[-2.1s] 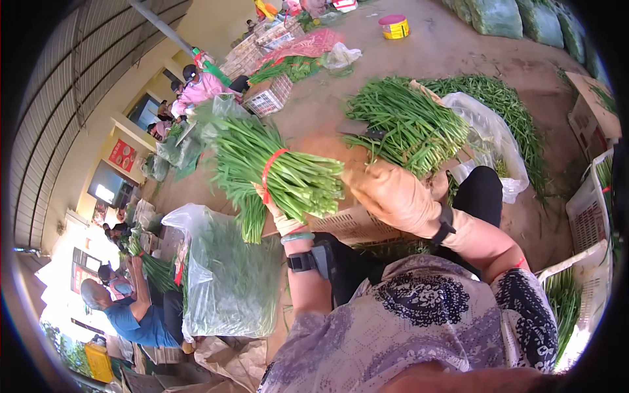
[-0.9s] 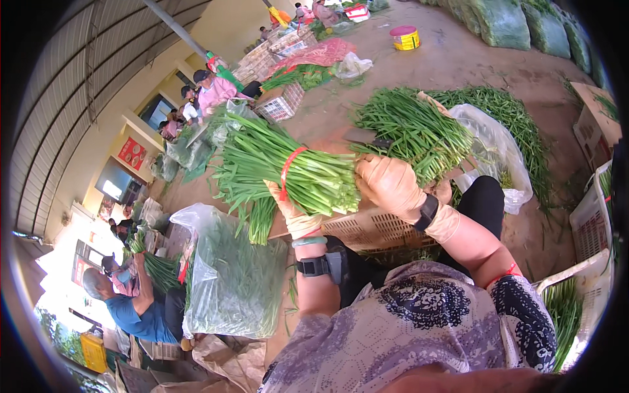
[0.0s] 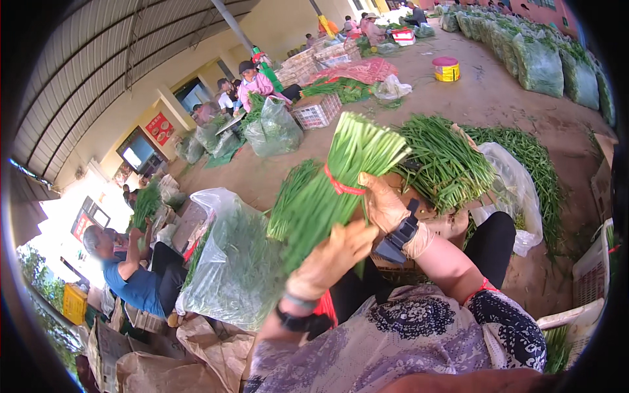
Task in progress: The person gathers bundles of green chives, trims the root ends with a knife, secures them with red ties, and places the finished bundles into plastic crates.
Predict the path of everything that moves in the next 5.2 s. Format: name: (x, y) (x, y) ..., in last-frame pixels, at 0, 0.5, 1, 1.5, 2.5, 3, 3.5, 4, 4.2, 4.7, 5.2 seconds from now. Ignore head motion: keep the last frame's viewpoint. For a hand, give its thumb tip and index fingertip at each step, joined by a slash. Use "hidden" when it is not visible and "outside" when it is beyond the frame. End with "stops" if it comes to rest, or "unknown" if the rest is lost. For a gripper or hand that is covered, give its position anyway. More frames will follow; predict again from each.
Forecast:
chive bundle with red tie: (329, 196) (309, 250) (291, 264) (312, 283) (339, 285) (337, 287) (329, 278) (342, 273) (341, 271) (339, 273) (338, 196)
left hand: (336, 226)/(364, 219) (288, 237)/(292, 207) (296, 245)/(306, 221) (309, 261)/(327, 249) (341, 257)/(358, 245) (336, 260)/(353, 253) (325, 248)/(345, 244) (336, 241)/(356, 237) (337, 240)/(356, 237) (337, 241)/(351, 231) (275, 172)/(299, 135)
right hand: (359, 178)/(348, 162) (293, 236)/(292, 205) (330, 207)/(321, 201) (357, 194)/(346, 183) (381, 201)/(386, 202) (388, 217)/(396, 207) (386, 217)/(386, 184) (377, 219)/(375, 198) (414, 178)/(401, 149) (402, 180)/(400, 172) (347, 217)/(347, 149)

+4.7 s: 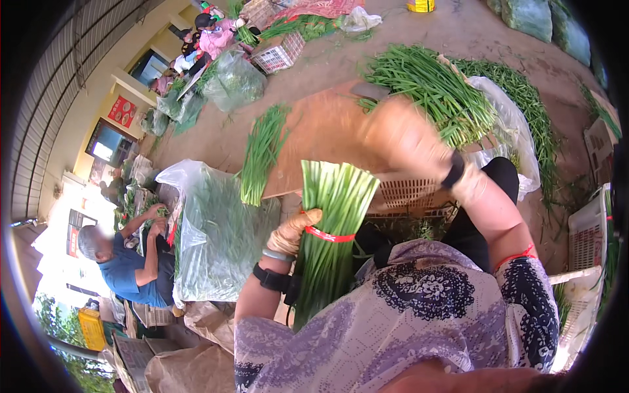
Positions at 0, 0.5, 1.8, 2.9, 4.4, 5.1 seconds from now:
chive bundle with red tie: (327, 248) (311, 166) (380, 175) (324, 116) (309, 61) (306, 68)
left hand: (318, 213)/(333, 193) (214, 156)/(245, 90) (365, 142)/(360, 124) (250, 77)/(275, 65) (185, 79)/(203, 67) (193, 78)/(214, 66)
right hand: (390, 126)/(386, 117) (327, 194)/(314, 98) (346, 95)/(337, 88) (392, 162)/(395, 107) (385, 115)/(386, 107) (422, 183)/(424, 190)

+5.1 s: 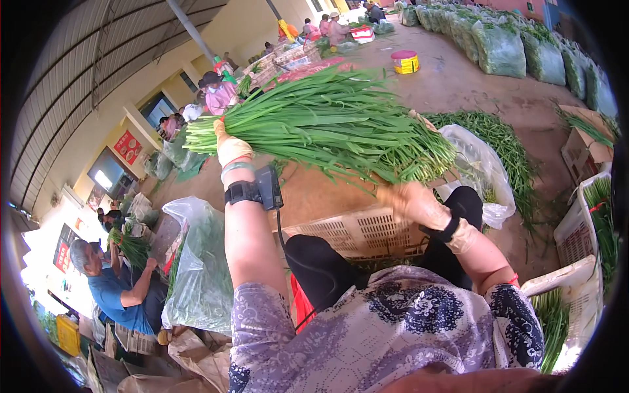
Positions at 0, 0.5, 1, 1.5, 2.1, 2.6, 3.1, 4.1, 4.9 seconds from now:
chive bundle with red tie: (300, 123) (303, 121) (325, 131) (330, 130) (317, 141) (321, 143) (318, 139) (317, 136) (300, 197)
left hand: (215, 120)/(231, 114) (221, 118)/(240, 111) (237, 131)/(254, 124) (239, 127)/(257, 121) (231, 144)/(247, 138) (233, 143)/(250, 137) (229, 145)/(246, 141) (224, 142)/(242, 137) (244, 175)/(260, 164)
right hand: (383, 200)/(389, 211) (340, 168)/(335, 194) (338, 239)/(352, 231) (379, 170)/(387, 187) (395, 241)/(416, 252) (407, 155)/(409, 181) (448, 158)/(437, 168) (384, 192)/(381, 184) (435, 207)/(445, 211)

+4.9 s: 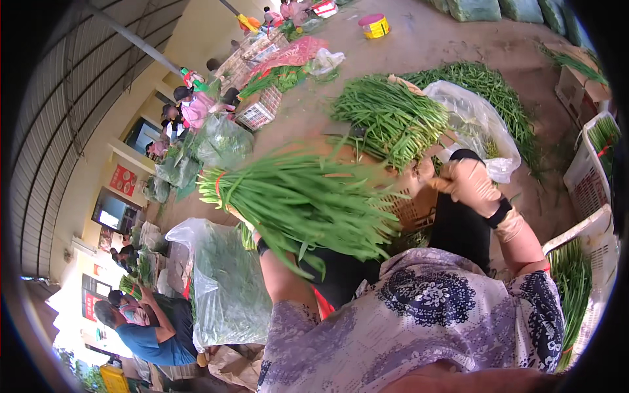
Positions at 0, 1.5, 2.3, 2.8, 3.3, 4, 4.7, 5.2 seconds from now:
chive bundle with red tie: (290, 198) hidden hidden hidden hidden hidden (301, 212) (331, 190)
right hand: (435, 183)/(447, 186) (379, 167)/(381, 185) (400, 173)/(411, 193) (385, 263)/(368, 260) (380, 248)/(381, 244) (382, 207)/(381, 200) (351, 200)/(331, 168) (370, 174)/(340, 138)

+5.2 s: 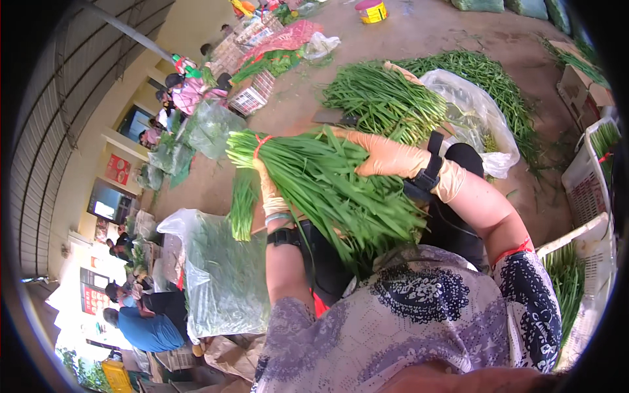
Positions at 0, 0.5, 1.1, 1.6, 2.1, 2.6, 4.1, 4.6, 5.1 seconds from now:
chive bundle with red tie: (319, 185) (318, 180) (317, 176) (312, 163) (324, 181) (330, 170) (309, 172) (307, 167) (303, 170)
left hand: (251, 159)/(278, 144) (259, 147)/(270, 141) (258, 147)/(270, 138) (264, 139)/(263, 131) (278, 144)/(283, 137) (290, 138)/(287, 131) (272, 142)/(266, 136) (264, 146)/(262, 136) (260, 158)/(261, 142)
right hand: (360, 170)/(328, 131) (413, 144)/(393, 105) (382, 225)/(388, 219) (350, 185)/(343, 165) (376, 183)/(359, 167) (358, 188)/(352, 174) (347, 162)/(333, 152) (375, 191)/(369, 178) (362, 204)/(353, 204)

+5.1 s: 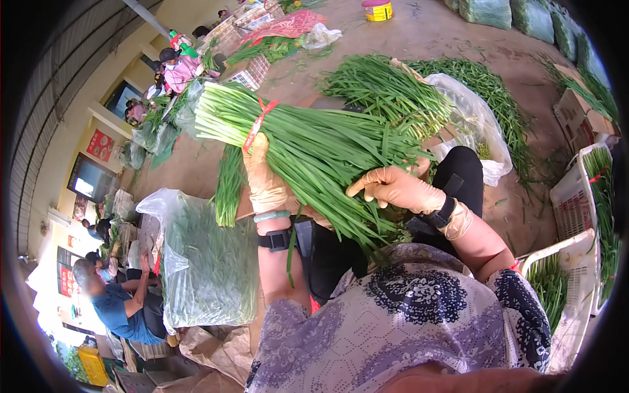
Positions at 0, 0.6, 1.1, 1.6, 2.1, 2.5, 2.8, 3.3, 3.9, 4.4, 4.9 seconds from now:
chive bundle with red tie: (307, 152) (305, 156) (305, 163) (322, 157) (325, 159) (330, 162) (321, 157) (286, 122) (317, 201) (309, 217) (302, 222)
left hand: (263, 134)/(264, 118) (257, 139)/(262, 122) (264, 145)/(262, 127) (288, 143)/(277, 133) (286, 150)/(279, 143) (294, 155)/(285, 150) (265, 154)/(263, 146) (218, 170)/(221, 151) (298, 291)/(310, 271) (288, 191)/(281, 170) (239, 192)/(232, 178)
right hand: (365, 195)/(354, 195) (361, 206)/(360, 205) (379, 187)/(378, 185) (345, 175)/(342, 178) (342, 188)/(342, 193) (339, 198)/(339, 198) (358, 244)/(355, 236) (338, 243)/(323, 223) (340, 217)/(328, 203) (361, 205)/(346, 180) (420, 190)/(403, 159)

